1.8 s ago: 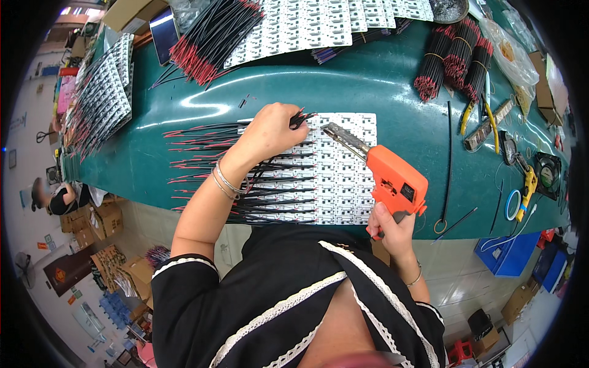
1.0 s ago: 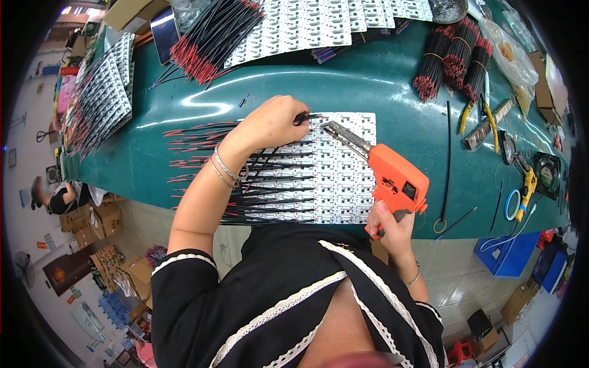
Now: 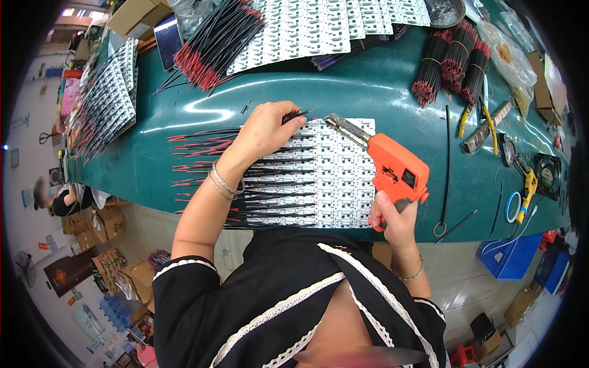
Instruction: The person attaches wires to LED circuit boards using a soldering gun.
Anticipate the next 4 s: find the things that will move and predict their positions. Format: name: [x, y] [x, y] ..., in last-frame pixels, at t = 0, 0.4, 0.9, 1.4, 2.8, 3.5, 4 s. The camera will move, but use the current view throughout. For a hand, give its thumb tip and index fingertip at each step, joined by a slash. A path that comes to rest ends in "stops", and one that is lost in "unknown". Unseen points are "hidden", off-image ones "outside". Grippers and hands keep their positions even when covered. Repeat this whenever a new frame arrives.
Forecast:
orange soldering gun: [393, 166] [385, 164] [390, 165] [384, 166] [437, 207] [421, 246] [395, 261]
small bunch of black and red wires: [285, 119] [291, 121] [291, 121] [292, 119] [278, 41] [312, 198] [309, 212]
left hand: [301, 122]/[294, 118] [305, 124]/[295, 119] [304, 123]/[296, 118] [304, 123]/[297, 118] [291, 37]/[288, 34] [320, 202]/[320, 192] [314, 218]/[315, 209]
right hand: [381, 191]/[378, 190] [374, 190]/[372, 193] [377, 191]/[375, 200] [374, 190]/[373, 202] [418, 228]/[416, 209] [401, 267]/[400, 251] [380, 284]/[383, 272]

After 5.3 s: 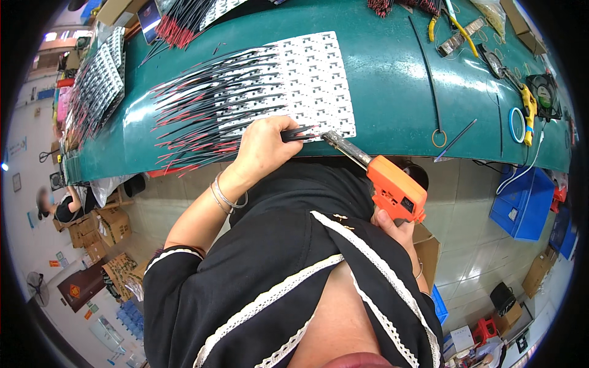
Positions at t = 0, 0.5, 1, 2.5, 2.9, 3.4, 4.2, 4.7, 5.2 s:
orange soldering gun: [390, 183] [385, 181] [389, 182] [387, 183] [385, 183] [385, 183] [400, 176] [405, 168] [398, 169]
small bunch of black and red wires: [287, 135] [286, 133] [285, 134] [286, 135] [288, 136] [289, 137] [287, 137] [278, 123] [278, 117]
left hand: [294, 140]/[293, 132] [294, 139]/[293, 132] [295, 140]/[292, 133] [293, 142]/[294, 133] [296, 140]/[294, 135] [298, 140]/[294, 135] [299, 141]/[292, 131] [289, 125]/[288, 118] [297, 123]/[290, 120]
right hand: [379, 211]/[379, 200] [375, 208]/[375, 198] [377, 209]/[378, 199] [377, 209]/[377, 200] [374, 210]/[374, 201] [375, 208]/[376, 200] [386, 203]/[384, 192] [392, 197]/[387, 178] [385, 201]/[384, 188]

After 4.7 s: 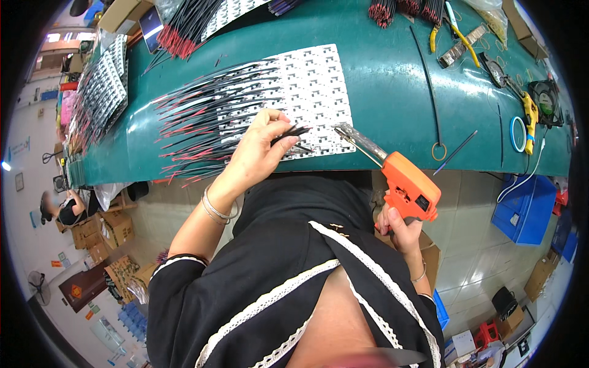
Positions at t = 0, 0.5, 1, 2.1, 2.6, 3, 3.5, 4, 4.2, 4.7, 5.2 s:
orange soldering gun: [404, 181] [398, 182] [387, 182] [393, 181] [402, 173] [393, 172] [386, 169] [391, 168] [388, 168] [392, 169] [395, 169]
small bunch of black and red wires: [280, 137] [279, 130] [289, 134] [293, 131] [283, 126] [284, 127] [285, 128] [286, 128] stops
left hand: [290, 139]/[289, 132] [298, 137]/[291, 134] [302, 140]/[295, 137] [303, 140]/[297, 136] [298, 125]/[294, 120] [299, 129]/[294, 124] stops
right hand: [390, 210]/[387, 191] [384, 214]/[384, 200] [376, 215]/[376, 201] [381, 212]/[380, 200] [391, 204]/[386, 184] [382, 203]/[381, 190] [378, 198]/[378, 203] [382, 197]/[379, 190] [380, 195]/[380, 205] [383, 199]/[381, 186] [385, 198]/[382, 194]

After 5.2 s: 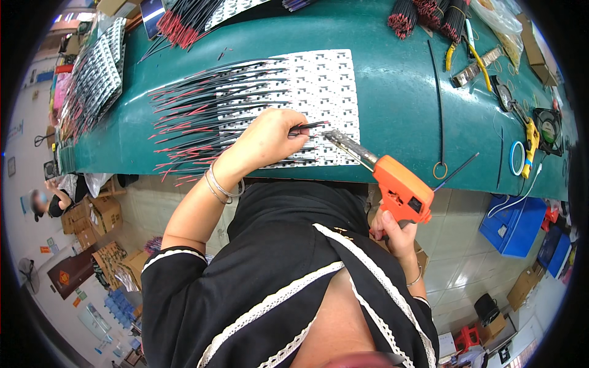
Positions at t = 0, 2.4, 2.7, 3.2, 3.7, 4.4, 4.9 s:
orange soldering gun: [396, 184] [392, 173] [388, 173] [408, 166] [399, 162] [388, 159] [395, 160]
small bunch of black and red wires: [294, 130] [293, 120] [294, 121] [291, 120] [295, 110] [294, 114] [294, 115]
left hand: [303, 137]/[301, 130] [305, 125]/[301, 120] [303, 125]/[300, 120] [303, 123]/[300, 119] [296, 109]/[300, 105] [303, 114]/[300, 111] [304, 114]/[300, 111]
right hand: [383, 212]/[380, 207] [381, 202]/[378, 192] [379, 200]/[378, 204] [395, 194]/[390, 175] [387, 192]/[384, 173] [378, 187]/[377, 184] [384, 188]/[379, 176]

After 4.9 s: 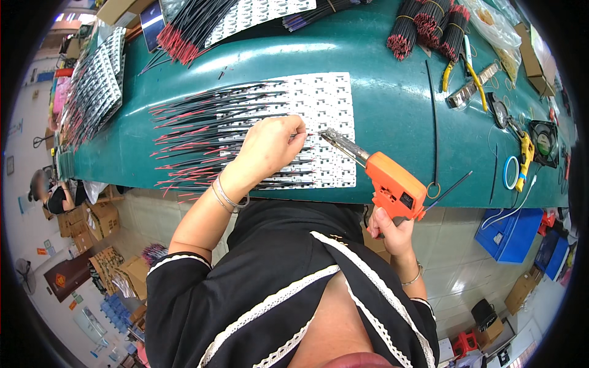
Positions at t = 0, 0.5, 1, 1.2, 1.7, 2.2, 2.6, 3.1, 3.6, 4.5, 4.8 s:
orange soldering gun: [389, 181] [383, 182] [402, 179] [407, 178] [401, 172] [387, 167] [382, 167] [389, 169] [383, 169] [415, 148] [421, 138]
small bunch of black and red wires: [294, 136] [294, 137] [292, 138] [278, 150] [290, 123] [296, 125] [297, 125] [298, 124] [300, 125] hidden hidden
left hand: [303, 135]/[299, 132] [303, 138]/[300, 134] [301, 140]/[297, 132] [284, 150]/[278, 137] [289, 124]/[289, 118] [299, 126]/[298, 123] [300, 125]/[300, 123] [301, 125]/[298, 122] [300, 124]/[300, 122] [296, 117]/[294, 114] [285, 100]/[283, 95]
right hand: [378, 208]/[374, 196] [375, 206]/[373, 213] [388, 206]/[384, 188] [392, 204]/[388, 184] [388, 199]/[385, 190] [376, 194]/[375, 190] [373, 193]/[373, 190] [378, 197]/[375, 184] [373, 197]/[372, 195] [401, 170]/[393, 151] [410, 159]/[398, 142]

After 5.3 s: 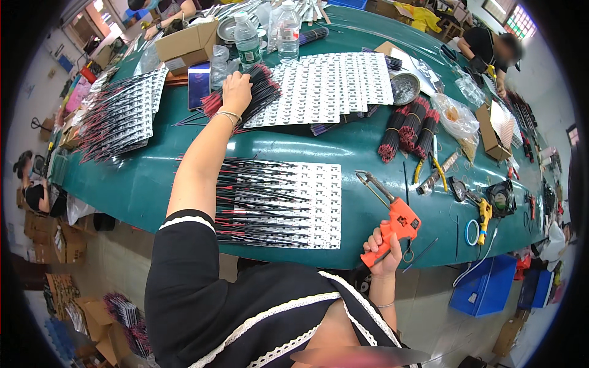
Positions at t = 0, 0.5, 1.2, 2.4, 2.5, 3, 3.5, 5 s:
orange soldering gun: [399, 219] [404, 216] [403, 220] [388, 235] [385, 240] [365, 246] [361, 244] [374, 240]
thick bunch of black and red wires: [241, 90] [213, 58] [287, 94] [292, 187] [291, 195] [289, 203] [290, 204] [297, 202]
left hand: [249, 84]/[247, 73] [227, 61]/[228, 55] [296, 102]/[292, 96] [299, 195]/[292, 191] [297, 201]/[290, 196] [295, 208]/[289, 204] [296, 208]/[287, 205] [299, 208]/[295, 202]
right hand: [396, 233]/[384, 221] [401, 231]/[389, 218] [400, 233]/[388, 221] [381, 251]/[372, 236] [374, 257]/[369, 242] [354, 266]/[353, 256] [350, 264]/[349, 259] [364, 261]/[359, 249]

